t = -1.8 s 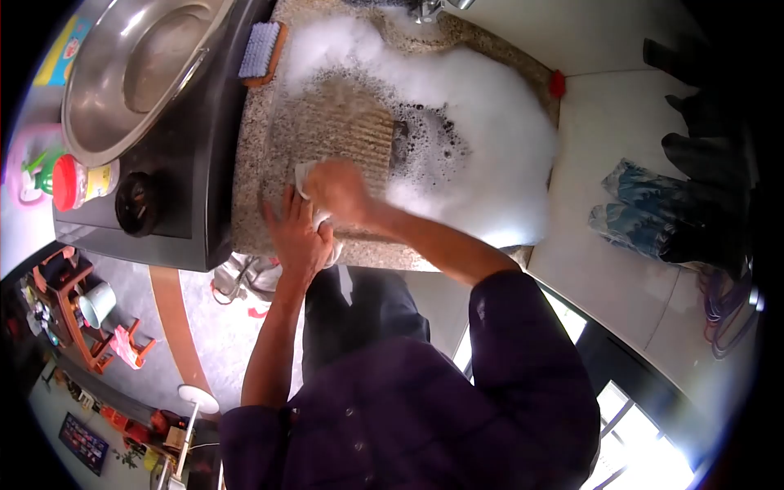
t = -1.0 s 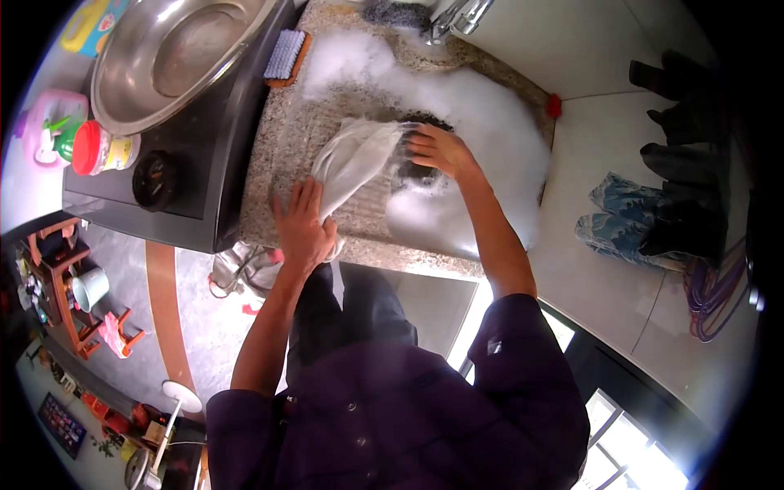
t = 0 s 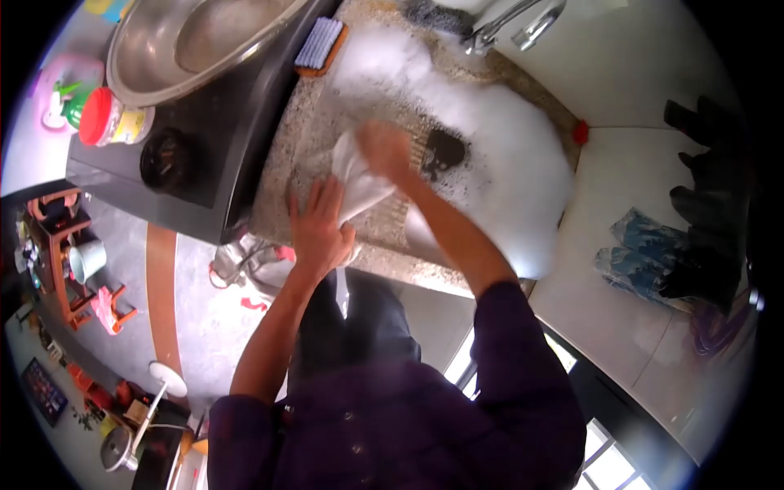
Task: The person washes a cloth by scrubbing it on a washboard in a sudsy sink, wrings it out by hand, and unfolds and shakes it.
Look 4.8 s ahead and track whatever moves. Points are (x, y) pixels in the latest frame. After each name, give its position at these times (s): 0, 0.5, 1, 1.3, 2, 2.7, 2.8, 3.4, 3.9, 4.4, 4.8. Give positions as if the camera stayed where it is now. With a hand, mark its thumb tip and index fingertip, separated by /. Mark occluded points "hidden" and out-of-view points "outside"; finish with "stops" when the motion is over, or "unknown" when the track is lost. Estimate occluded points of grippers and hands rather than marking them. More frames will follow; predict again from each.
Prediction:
white cloth: (358, 181) (371, 179) (382, 167) (362, 182) (361, 179) (350, 196) (359, 189) (361, 188) (365, 193) (379, 161) (379, 170)
left hand: (344, 226)/(341, 190) (348, 212)/(345, 185) (346, 151)/(340, 123) (362, 217)/(342, 180) (366, 232)/(343, 188) (368, 233)/(334, 190) (366, 236)/(336, 190) (364, 231)/(338, 185) (365, 231)/(346, 188) (367, 229)/(349, 189) (369, 224)/(349, 188)
right hand: (361, 138)/(362, 135) (379, 146)/(393, 148) (346, 228)/(355, 221) (379, 137)/(396, 125) (352, 119)/(363, 120) (342, 198)/(353, 194) (360, 129)/(371, 133) (366, 137)/(376, 140) (369, 153)/(381, 153) (454, 130)/(450, 137) (449, 141)/(438, 143)

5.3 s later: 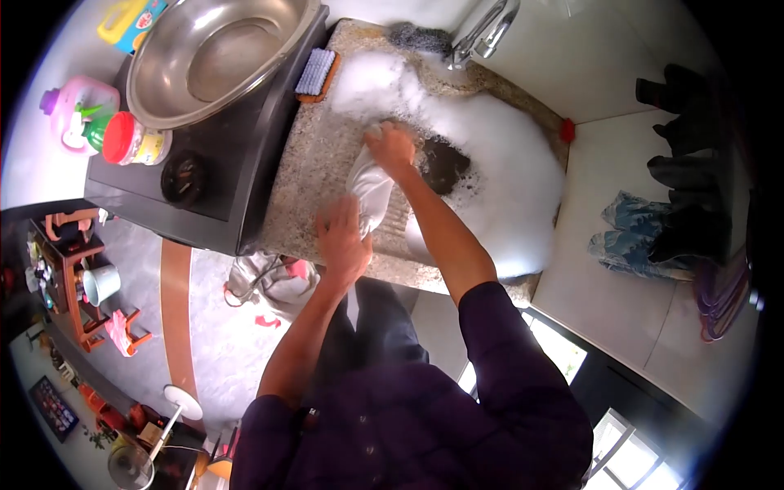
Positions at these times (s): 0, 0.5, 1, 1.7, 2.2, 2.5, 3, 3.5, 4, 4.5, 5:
white cloth: (370, 186) (374, 190) (422, 187) (420, 172) (415, 145) (416, 142) (449, 159) (426, 143) (438, 166) (418, 181) (422, 152)
left hand: (366, 236)/(352, 200) (368, 236)/(358, 196) (398, 194)/(387, 169) (411, 186)/(410, 168) (401, 161)/(405, 123) (416, 157)/(423, 112) (471, 127)/(463, 94) (429, 96)/(420, 83) (402, 106)/(410, 117) (428, 126)/(426, 132) (433, 137)/(398, 120)
right hand: (374, 132)/(384, 132) (371, 137)/(382, 139) (436, 138)/(425, 140) (413, 196)/(424, 147) (420, 170)/(423, 138) (409, 184)/(412, 131) (453, 191)/(425, 155) (405, 168)/(401, 160) (446, 186)/(419, 178) (404, 200)/(396, 195) (399, 184)/(410, 180)

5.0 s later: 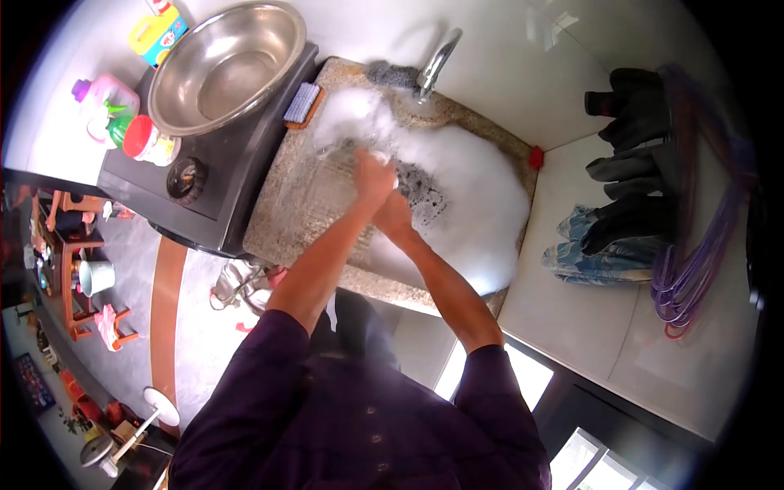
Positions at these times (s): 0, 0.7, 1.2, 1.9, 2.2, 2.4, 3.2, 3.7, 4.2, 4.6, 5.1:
white cloth: (386, 175) (352, 210) (374, 174) (330, 231) (337, 211) (356, 190) (347, 213) (305, 242) (360, 167) (368, 167) (336, 184)
left hand: (394, 161)/(366, 146) (339, 154)/(358, 157) (383, 151)/(374, 144) (287, 169)/(374, 153) (347, 166)/(347, 160) (363, 150)/(358, 149) (336, 184)/(355, 164) (326, 205)/(324, 185) (356, 164)/(344, 154) (363, 165)/(351, 156) (336, 180)/(323, 175)
right hand: (364, 202)/(376, 200) (365, 221)/(335, 224) (353, 193)/(366, 183) (356, 236)/(316, 248) (347, 235)/(322, 234) (338, 213)/(341, 207) (344, 226)/(344, 245) (299, 271)/(297, 261) (341, 199)/(350, 188) (347, 204)/(358, 192) (322, 215)/(329, 196)

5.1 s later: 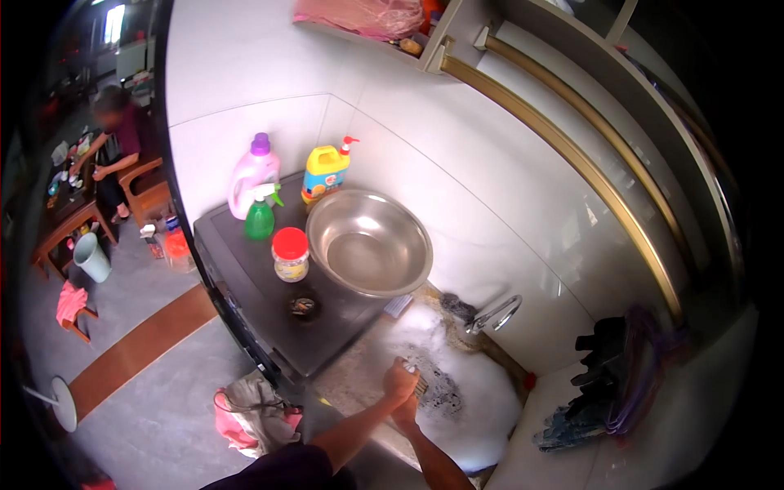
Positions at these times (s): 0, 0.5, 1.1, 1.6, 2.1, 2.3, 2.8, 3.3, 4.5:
white cloth: (410, 370) (423, 391) (433, 415) (429, 410) (337, 452) (325, 460) outside outside outside
left hand: (416, 368)/(406, 361) (438, 386)/(429, 377) (449, 407)/(440, 402) (445, 417)/(431, 402) (347, 441)/(345, 436) (308, 446)/(322, 442) (209, 486)/(216, 482) outside outside
right hand: (389, 387)/(396, 376) (401, 407)/(409, 396) (416, 438)/(409, 433) (408, 425)/(416, 416) (346, 463)/(359, 432) (350, 471)/(341, 452) (312, 480)/(307, 473) outside (332, 483)/(335, 480)

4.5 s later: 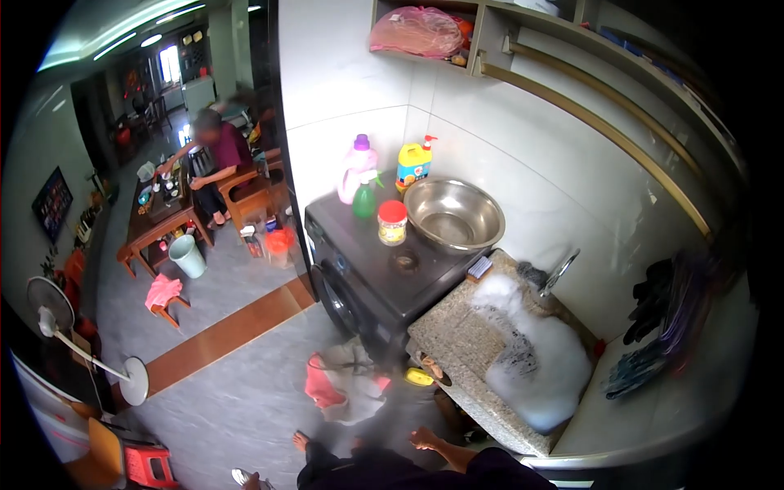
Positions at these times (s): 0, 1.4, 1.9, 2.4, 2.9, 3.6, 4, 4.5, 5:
white cloth: (245, 479) outside outside outside outside outside outside outside (172, 425)
left hand: (252, 465)/(259, 470) (259, 470)/(270, 474) (263, 474)/(272, 477) (266, 483)/(274, 485) (268, 485)/(275, 487) (262, 483)/(266, 483) outside (235, 486)/(243, 487) (162, 410)/(166, 405)
right hand: (408, 446)/(411, 443) (403, 444)/(402, 446) (403, 442)/(404, 444) (405, 447)/(405, 444) (404, 447)/(404, 442) (361, 117)/(397, 95) (301, 440)/(287, 424) (276, 437)/(270, 424) (184, 420)/(178, 402)

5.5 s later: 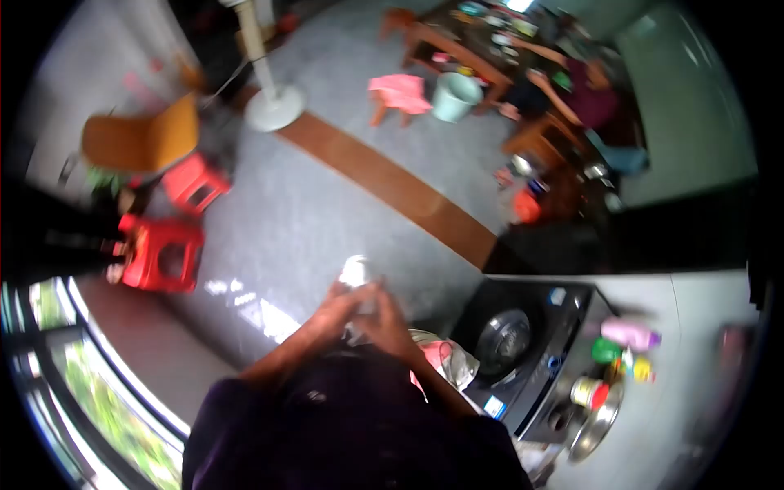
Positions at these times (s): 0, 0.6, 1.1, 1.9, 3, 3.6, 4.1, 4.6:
white cloth: (355, 284) (417, 219) (412, 140) (431, 126) (458, 143) (413, 61) (365, 17) outside
left hand: (371, 292)/(368, 280) (411, 182)/(412, 186) (418, 121)/(418, 119) (437, 116)/(437, 121) (462, 143)/(464, 137) (404, 34)/(406, 48) (365, 1)/(357, 11) outside
right hand: (358, 318)/(371, 284) (433, 224)/(407, 210) (423, 149)/(417, 149) (416, 139)/(428, 140) (463, 162)/(466, 149) (412, 63)/(410, 63) (376, 13)/(361, 16) outside

